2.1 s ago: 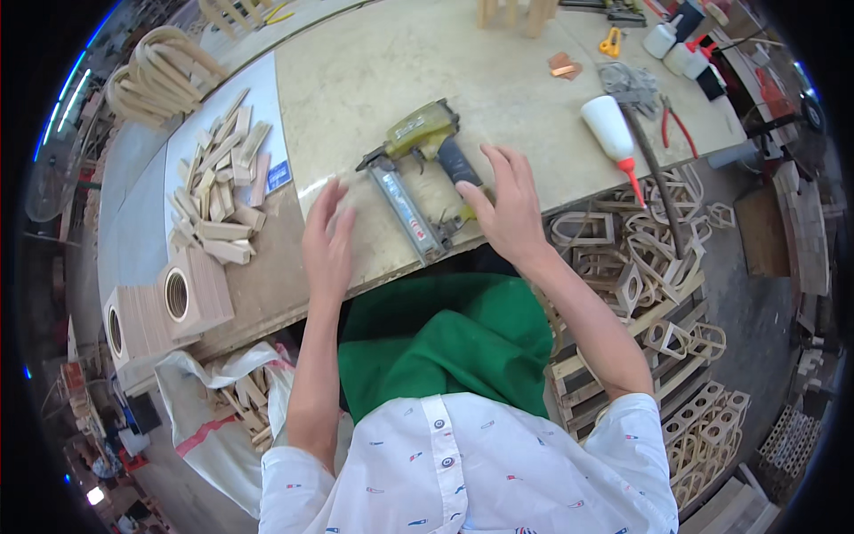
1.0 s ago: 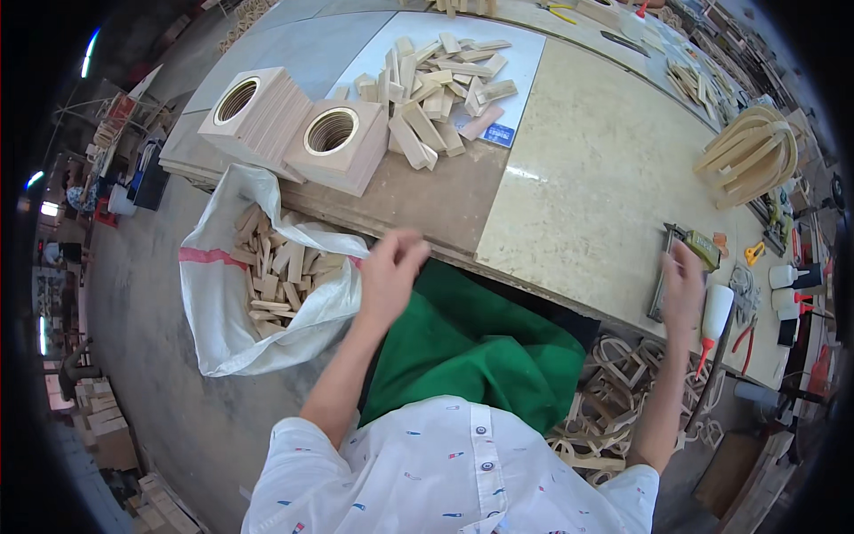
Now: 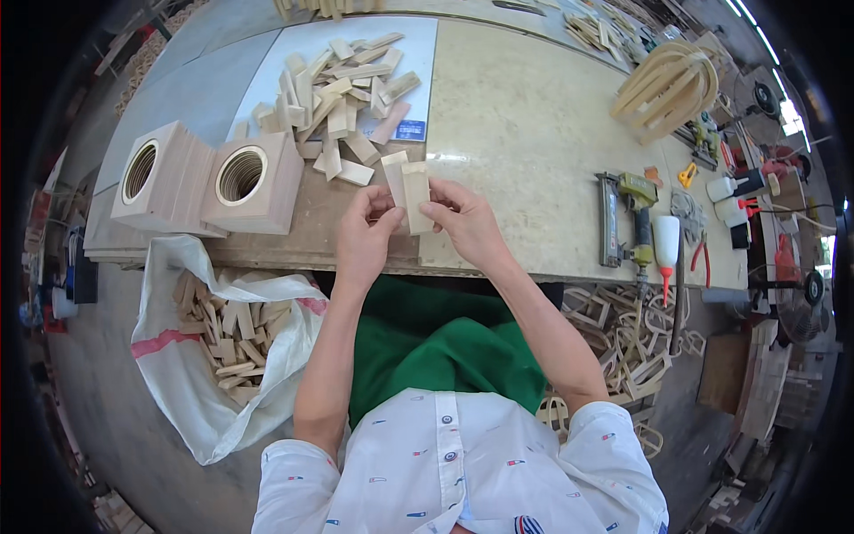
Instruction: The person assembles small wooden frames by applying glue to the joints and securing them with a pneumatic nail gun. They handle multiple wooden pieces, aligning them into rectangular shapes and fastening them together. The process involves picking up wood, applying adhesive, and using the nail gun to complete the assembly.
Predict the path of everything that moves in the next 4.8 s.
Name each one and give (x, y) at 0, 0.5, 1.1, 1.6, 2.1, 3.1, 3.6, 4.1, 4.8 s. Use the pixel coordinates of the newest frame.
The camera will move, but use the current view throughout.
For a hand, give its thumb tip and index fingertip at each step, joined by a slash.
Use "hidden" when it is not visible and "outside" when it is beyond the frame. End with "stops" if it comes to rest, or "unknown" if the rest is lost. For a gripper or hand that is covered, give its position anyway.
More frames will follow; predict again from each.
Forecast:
pale wooden slat: (347, 170) (347, 170) (347, 170) (347, 170) (364, 174) (412, 179) (447, 135) (491, 216) (527, 237)
tan wooden slat: (418, 198) (425, 210) (423, 225) (421, 233) (433, 240) (432, 218) (480, 225) stops
pinkish wooden slat: (396, 179) (414, 188) (411, 204) (411, 195) (422, 207) (424, 194) (465, 185) (479, 181) (479, 181)
cream wooden slat: (332, 158) (332, 158) (369, 194) (406, 192) (419, 199) (420, 203) (454, 184) (489, 167) (489, 167)
left hand: (398, 209)/(393, 192) (394, 221)/(398, 209) (359, 205)/(353, 182) (399, 228)/(401, 200) (348, 188)/(362, 162) (405, 191)/(425, 190) (438, 140)/(440, 137) (480, 215)/(482, 208) (494, 238)/(481, 210)
right hand: (423, 205)/(417, 186) (429, 220)/(423, 195) (425, 233)/(417, 212) (425, 241)/(422, 220) (434, 248)/(430, 217) (449, 207)/(438, 200) (500, 158)/(499, 155) (494, 223)/(485, 209) (529, 243)/(521, 229)

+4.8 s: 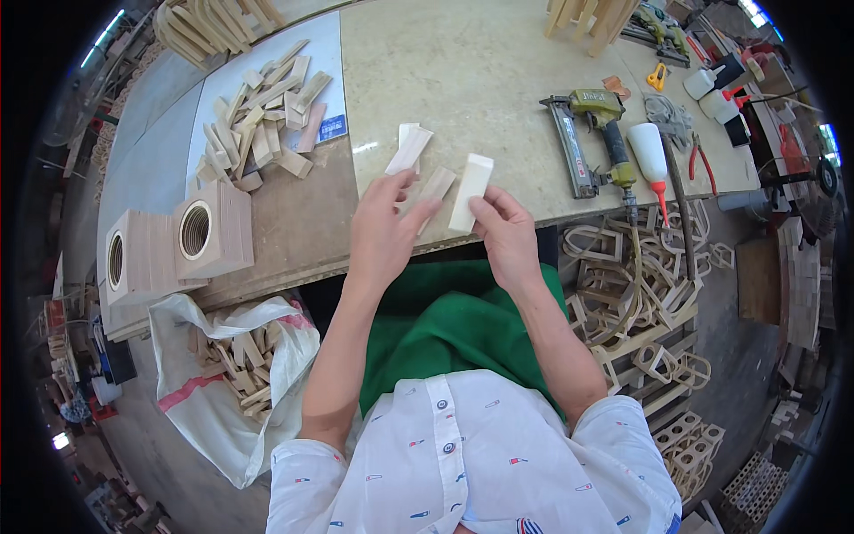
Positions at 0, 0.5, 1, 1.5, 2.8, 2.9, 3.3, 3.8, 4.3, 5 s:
pale wooden slat: (471, 192) (347, 215) (360, 205) (392, 215) (444, 192) (439, 190) (439, 191) (452, 193) (453, 192) (452, 176)
tan wooden slat: (432, 198) (439, 188) (446, 179) (435, 199) (450, 154) (426, 184) (436, 150) (449, 154) (451, 150) hidden
pinkish wooden slat: (408, 152) (408, 152) (408, 152) (408, 152) (408, 143) (416, 149) (425, 163) (438, 165) (448, 140) hidden
cream wooden slat: (407, 133) (407, 133) (407, 133) (407, 133) (407, 133) (407, 133) (407, 133) (407, 141) (441, 146) hidden
left hand: (435, 205)/(415, 180) (349, 204)/(361, 194) (369, 198)/(377, 181) (388, 210)/(399, 196) (397, 159)/(387, 142) (404, 167)/(398, 155) (412, 196)/(416, 177) (403, 158)/(388, 142) (422, 180)/(426, 162) (427, 198)/(416, 147)
right hand: (475, 198)/(465, 186) (414, 208)/(435, 184) (451, 198)/(450, 190) (436, 211)/(429, 200) (445, 196)/(441, 182) (441, 194)/(439, 178) (440, 198)/(440, 180) (452, 197)/(450, 176) (452, 196)/(450, 174) (466, 191)/(463, 179)

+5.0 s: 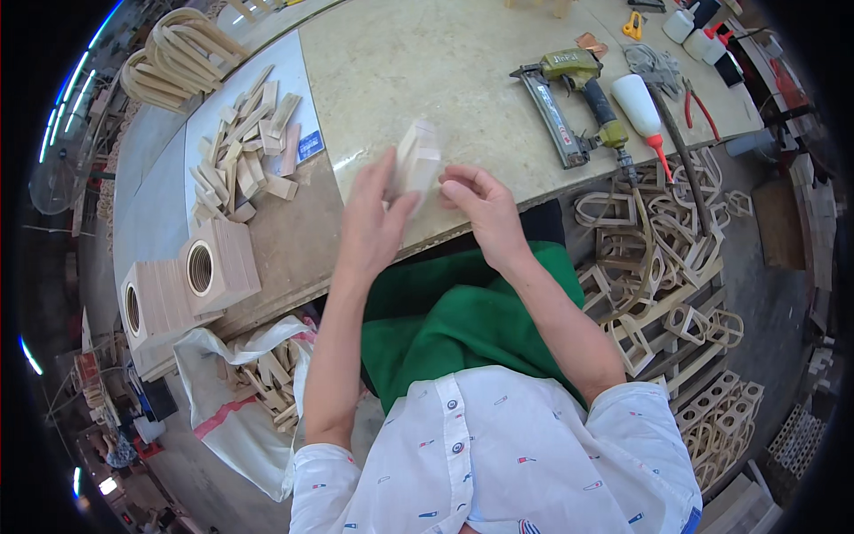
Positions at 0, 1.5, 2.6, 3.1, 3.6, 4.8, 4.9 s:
white glue bottle with red nozzle: (638, 108) (634, 105) (509, 59) (522, 78) (527, 85) (560, 114) (562, 115)
pale wooden slat: (422, 174) (446, 235) (426, 239) (433, 242) (431, 242) (420, 235) (421, 233)
left hand: (410, 198)/(389, 150) (445, 253)/(437, 214) (426, 259)/(405, 219) (434, 257)/(417, 220) (432, 257)/(415, 220) (424, 253)/(404, 220) (424, 250)/(404, 217)
right hand: (447, 184)/(444, 172) (618, 109)/(630, 99) (519, 48)/(507, 14) (528, 68)/(516, 42) (530, 74)/(521, 52) (560, 106)/(566, 79) (568, 106)/(567, 81)

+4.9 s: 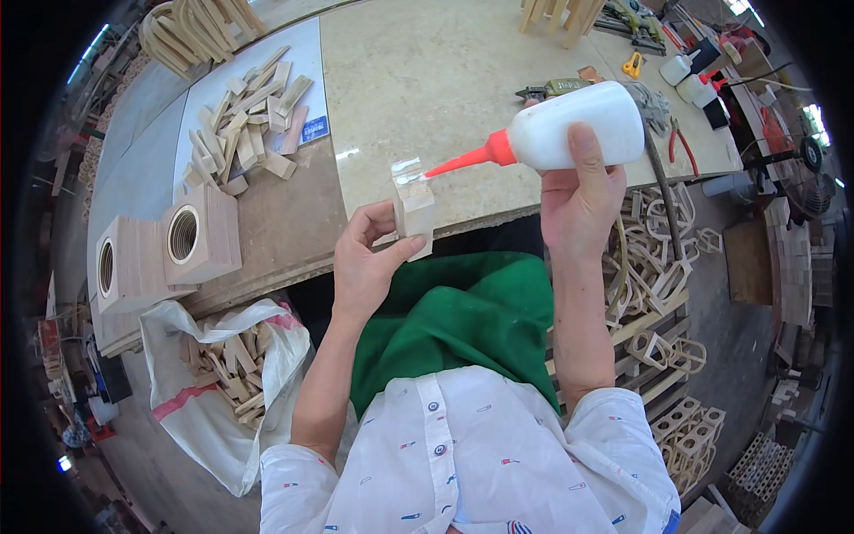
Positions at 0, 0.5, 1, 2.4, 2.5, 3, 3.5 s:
white glue bottle with red nozzle: (571, 129) (557, 138) (546, 147) (540, 122) (547, 123) (539, 135) (533, 134)
pale wooden slat: (418, 224) (414, 229) (414, 227) (386, 146) stops
left hand: (419, 241)/(403, 208) (417, 243)/(399, 211) (418, 239)/(399, 210) (379, 139)/(393, 153) (376, 141)/(390, 154) (372, 136)/(391, 152) (378, 135)/(398, 150)
right hand: (580, 121)/(579, 102) (561, 133)/(568, 110) (545, 143)/(552, 119) (522, 136)/(547, 104) (520, 136)/(550, 105) (520, 140)/(536, 110) (509, 141)/(534, 103)

